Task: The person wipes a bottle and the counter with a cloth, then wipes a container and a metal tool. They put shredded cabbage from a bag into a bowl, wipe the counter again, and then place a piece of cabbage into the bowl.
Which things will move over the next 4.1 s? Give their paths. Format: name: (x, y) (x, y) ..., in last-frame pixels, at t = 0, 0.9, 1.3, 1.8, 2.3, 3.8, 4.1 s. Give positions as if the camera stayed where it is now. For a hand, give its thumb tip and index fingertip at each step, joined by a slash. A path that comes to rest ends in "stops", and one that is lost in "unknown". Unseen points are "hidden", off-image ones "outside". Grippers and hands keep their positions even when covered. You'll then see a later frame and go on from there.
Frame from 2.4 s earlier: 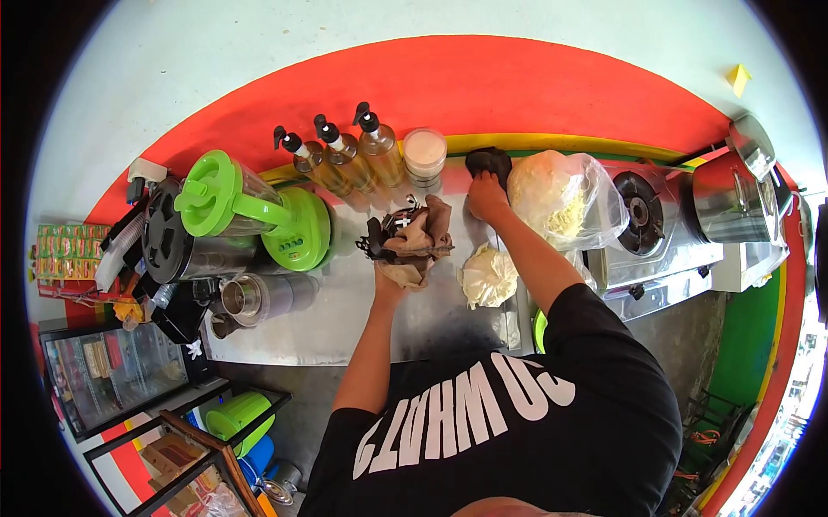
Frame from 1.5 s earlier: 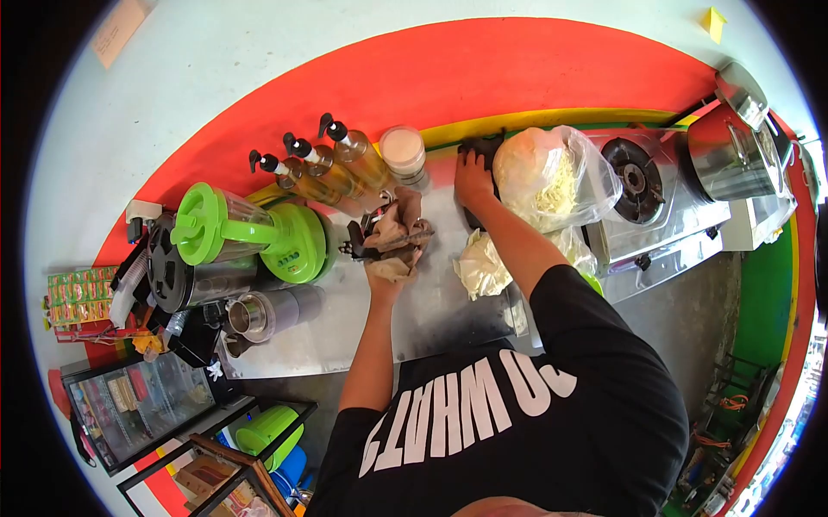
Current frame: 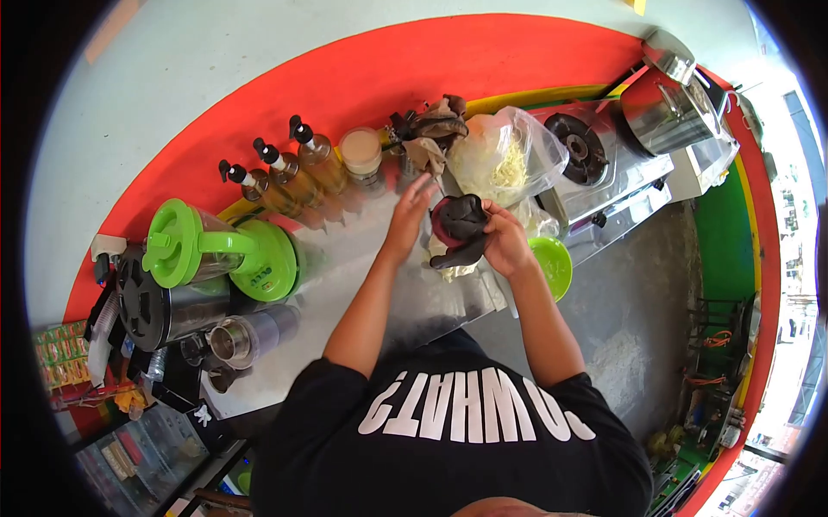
maroon and black cloth: (458, 227) (380, 243) (329, 286) (426, 310) (512, 328) (549, 222) (537, 221)
clear plastic bag of shredded cabbage: (505, 158) (505, 158) (505, 158) (505, 158) (505, 158) (515, 155) (525, 148)
left hand: (432, 196)/(422, 178) (339, 324)/(330, 307) (322, 359)/(311, 348) (396, 346)/(389, 329) (456, 309)/(453, 289) (535, 135)/(538, 128) (550, 108)/(559, 100)
right hand: (483, 226)/(477, 203) (370, 252)/(392, 218) (328, 318)/(321, 281) (440, 331)/(433, 310) (523, 316)/(518, 308) (545, 191)/(535, 184) (534, 188)/(530, 176)

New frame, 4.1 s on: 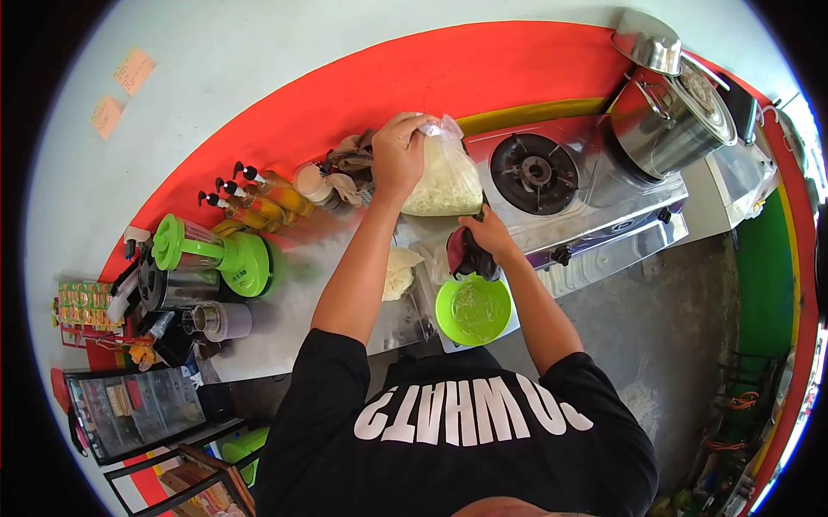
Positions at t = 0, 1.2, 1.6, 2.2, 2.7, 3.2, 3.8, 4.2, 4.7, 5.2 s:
maroon and black cloth: (470, 253) (359, 298) (369, 255) (410, 199) (424, 164) (427, 159) (450, 161) (448, 160) (445, 163) (433, 160)
clear plastic bag of shredded cabbage: (440, 174) (304, 276) (317, 284) (309, 280) stops
pale cabbage piece: (400, 271) (400, 271) (400, 271) (400, 271) (402, 268) (401, 266) (401, 262) (402, 259) (400, 250) (399, 250)
left hand: (423, 129)/(432, 119) (260, 256)/(261, 250) (280, 271)/(279, 261) (408, 269)/(394, 238) (411, 279)/(399, 252) (412, 277)/(399, 251) (410, 273)/(396, 247) (410, 272)/(397, 246) (408, 262)/(396, 236) (406, 262)/(395, 237)
right hand: (463, 217)/(470, 205) (344, 266)/(352, 270) (361, 226)/(359, 231) (419, 211)/(407, 195) (428, 182)/(416, 163) (416, 177)/(420, 156) (429, 183)/(448, 153) (425, 176)/(444, 159) (427, 182)/(442, 169) (421, 177)/(439, 153)

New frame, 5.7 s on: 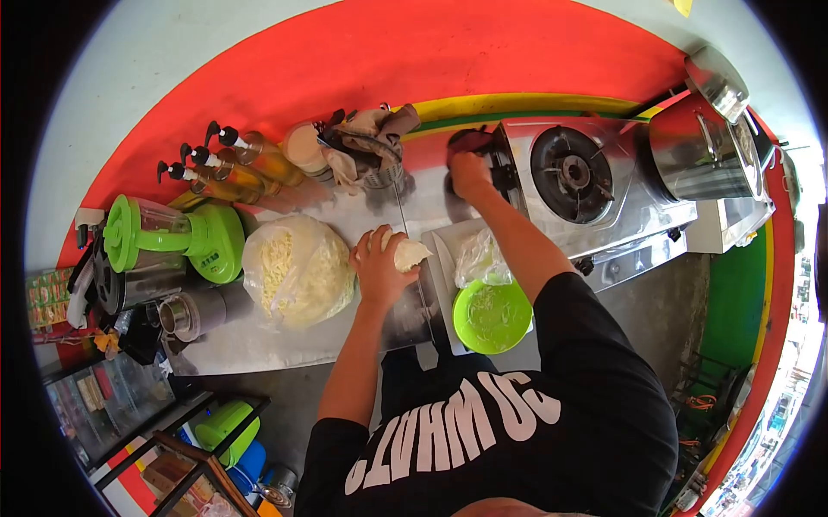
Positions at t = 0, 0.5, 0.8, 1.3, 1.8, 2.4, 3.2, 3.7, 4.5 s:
maroon and black cloth: (470, 147) (469, 145) (418, 192) (450, 148) (387, 209) (459, 162) (316, 317) (272, 321) (277, 325)
pale cabbage piece: (405, 255) (400, 259) (400, 263) (396, 261) (399, 260) (379, 267) stops
left hand: (413, 271)/(403, 239) (410, 275)/(398, 239) (411, 283)/(397, 246) (408, 282)/(393, 246) (408, 281)/(393, 245) (407, 287)/(377, 237) (314, 358)/(274, 315) (266, 332)/(251, 310) (238, 278)/(230, 262)
right hand: (454, 180)/(459, 168) (463, 171)/(467, 148) (407, 226)/(398, 198) (459, 174)/(450, 152) (399, 241)/(381, 219) (469, 156)/(469, 138) (306, 354)/(297, 315) (266, 317)/(279, 295) (278, 287)/(298, 274)

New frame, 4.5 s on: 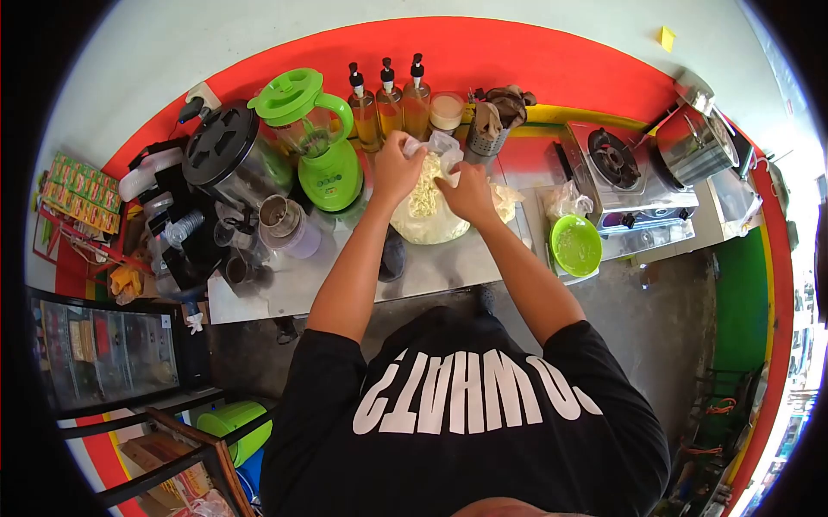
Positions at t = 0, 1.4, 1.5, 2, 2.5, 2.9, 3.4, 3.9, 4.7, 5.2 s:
maroon and black cloth: (392, 256) (392, 256) (392, 256) (392, 256) (392, 256) (392, 256) (392, 256) (392, 256) (379, 232) (470, 247)
clear plastic bag of shredded cabbage: (428, 196) (494, 152) (532, 143) (562, 137) (547, 141) (539, 144) (540, 143) (545, 142) stops
left hand: (425, 150)/(409, 144) (453, 72)/(471, 81) (489, 66)/(502, 78) (549, 89)/(555, 104) (530, 140)/(529, 147) (518, 143)/(524, 139) (514, 127)/(522, 129) (537, 151)/(526, 143) (406, 247)/(383, 230) (439, 246)/(436, 237)
right hand: (448, 172)/(461, 171) (572, 109)/(567, 103) (597, 101)/(601, 103) (595, 97)/(597, 97) (572, 104)/(571, 108) (569, 113)/(566, 112) (561, 107)/(563, 112) (574, 143)/(575, 122) (499, 217)/(497, 189) (492, 266)/(485, 241)

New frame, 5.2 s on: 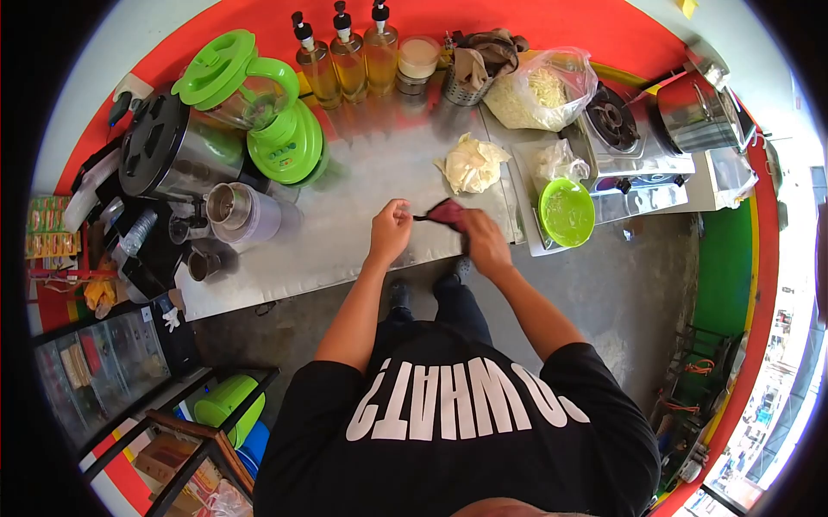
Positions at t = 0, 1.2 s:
maroon and black cloth: (449, 217) (497, 163)
left hand: (413, 215)/(410, 205) (437, 162)/(437, 166)
right hand: (473, 236)/(465, 209) (483, 187)/(501, 161)

